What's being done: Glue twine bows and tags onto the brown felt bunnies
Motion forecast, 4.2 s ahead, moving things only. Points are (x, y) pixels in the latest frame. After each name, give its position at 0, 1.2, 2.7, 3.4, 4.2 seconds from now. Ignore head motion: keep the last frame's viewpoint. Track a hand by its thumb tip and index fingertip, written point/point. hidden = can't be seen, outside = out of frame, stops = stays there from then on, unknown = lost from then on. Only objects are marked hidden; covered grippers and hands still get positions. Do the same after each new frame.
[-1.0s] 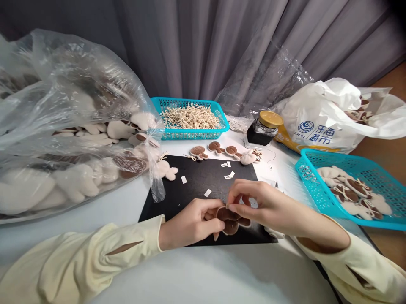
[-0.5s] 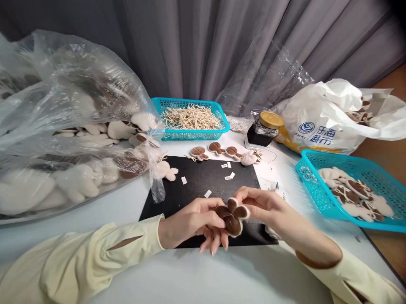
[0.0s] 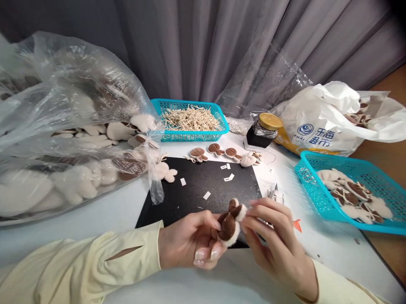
brown and white felt bunny: (230, 224) (225, 220) (208, 199) (211, 201) (214, 208)
small twine bow: (191, 159) (191, 159) hidden (205, 202) (207, 201)
left hand: (219, 228)/(226, 234) (221, 219)/(225, 228) (215, 204)/(217, 201) (220, 206)/(223, 203) (217, 199)/(217, 209)
right hand: (249, 228)/(241, 224) (245, 225)/(236, 221) (194, 163)/(193, 166) (225, 203)/(221, 206) (224, 205)/(227, 216)

